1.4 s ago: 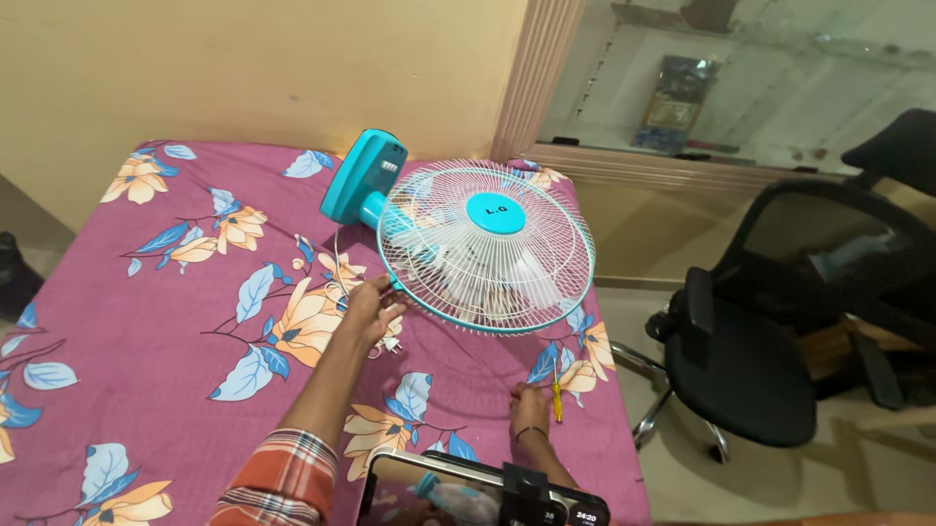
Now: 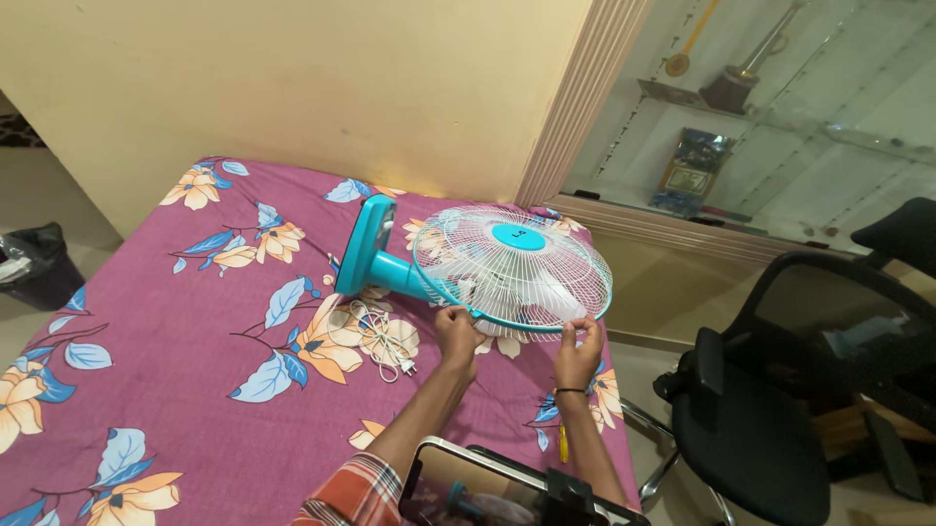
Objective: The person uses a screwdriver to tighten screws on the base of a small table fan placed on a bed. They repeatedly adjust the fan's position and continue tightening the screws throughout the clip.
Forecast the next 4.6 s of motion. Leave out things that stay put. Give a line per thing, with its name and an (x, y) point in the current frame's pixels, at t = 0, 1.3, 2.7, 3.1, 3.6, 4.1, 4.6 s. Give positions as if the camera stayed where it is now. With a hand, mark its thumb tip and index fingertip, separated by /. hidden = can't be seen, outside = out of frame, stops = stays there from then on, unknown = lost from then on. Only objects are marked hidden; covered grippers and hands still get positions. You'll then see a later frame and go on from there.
teal and white table fan: (480, 272) (471, 262) (485, 258) (485, 257) (483, 251) stops
left hand: (465, 308)/(466, 307) (468, 291)/(468, 298) (478, 260)/(478, 267) (475, 263)/(474, 268) (467, 257)/(471, 263) stops
right hand: (567, 324)/(572, 324) (476, 300)/(481, 292) (520, 265)/(526, 253) (488, 261)/(492, 256) (482, 259)/(480, 251) stops

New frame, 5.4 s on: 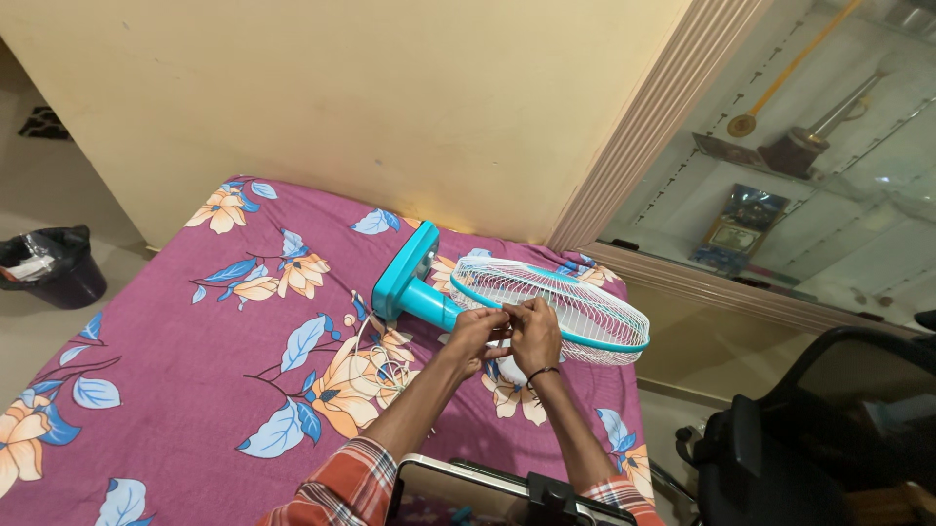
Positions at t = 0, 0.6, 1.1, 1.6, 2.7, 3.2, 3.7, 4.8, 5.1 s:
right hand: (515, 320)/(505, 305) (523, 323)/(534, 315) (512, 325)/(529, 325) stops

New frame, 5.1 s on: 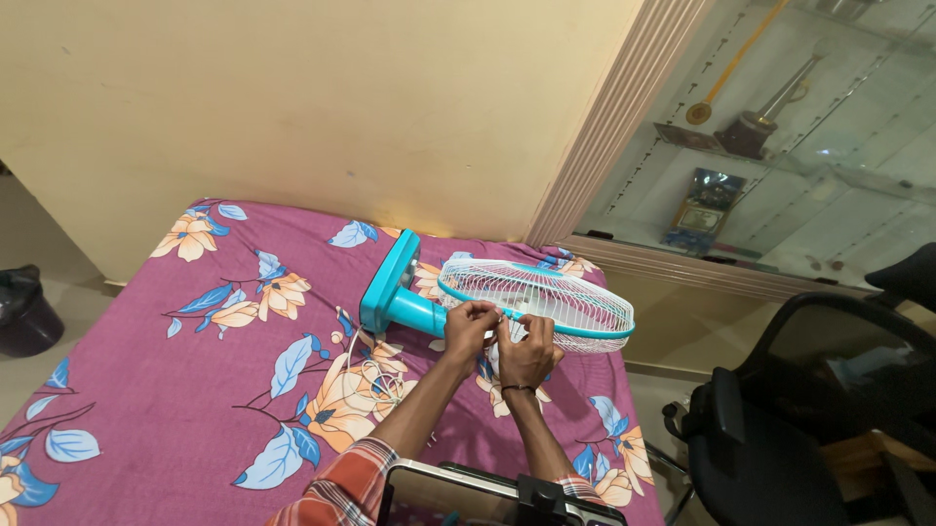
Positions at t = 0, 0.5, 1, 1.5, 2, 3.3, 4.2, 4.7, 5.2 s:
left hand: (501, 310)/(495, 310) (500, 307)/(496, 314) (495, 303)/(494, 324) (489, 306)/(486, 327) (500, 310)/(491, 332) (500, 310)/(493, 327) (494, 311)/(489, 328) (498, 307)/(491, 327) (499, 297)/(487, 313)

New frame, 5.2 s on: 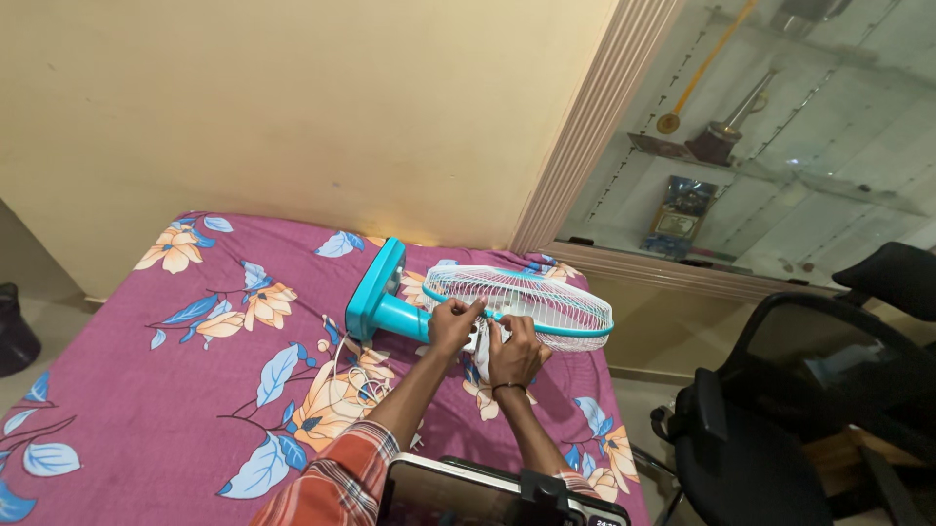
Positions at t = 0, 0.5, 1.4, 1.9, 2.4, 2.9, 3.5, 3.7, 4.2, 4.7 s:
left hand: (484, 300)/(473, 316) (481, 309)/(473, 318) (478, 312)/(480, 317) (483, 310)/(482, 326) (481, 315)/(481, 322) (482, 306)/(484, 332) (474, 309)/(484, 325) stops

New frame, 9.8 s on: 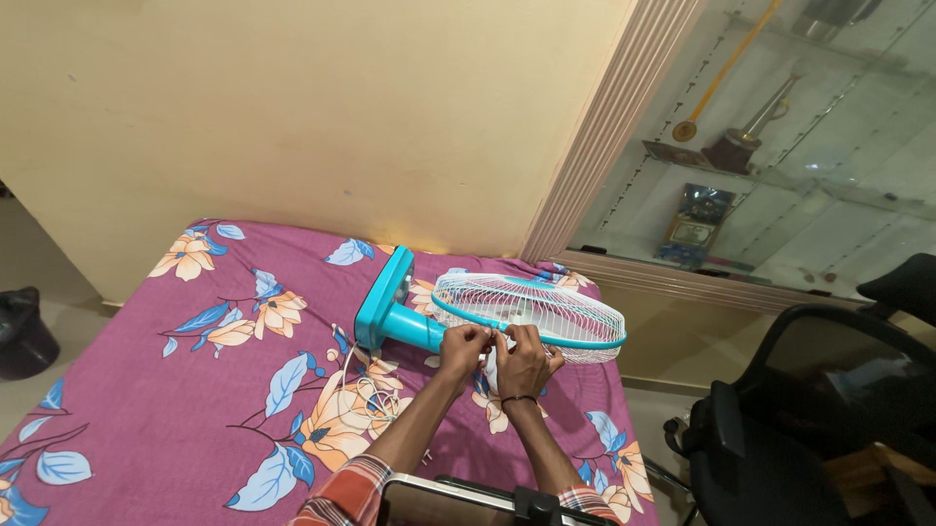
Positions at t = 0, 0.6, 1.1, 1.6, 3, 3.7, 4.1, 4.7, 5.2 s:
left hand: (489, 328)/(493, 337) (491, 318)/(492, 337) (490, 326)/(493, 334) (490, 320)/(490, 335) (489, 324)/(492, 336) (472, 326)/(468, 311) (485, 326)/(485, 320) stops
right hand: (497, 332)/(506, 332) (496, 334)/(507, 333) (497, 333)/(507, 333) (497, 332)/(508, 331) (498, 332)/(507, 333) (495, 334)/(505, 333) (495, 333)/(505, 333) (511, 336)/(509, 331) (516, 342)/(508, 330)

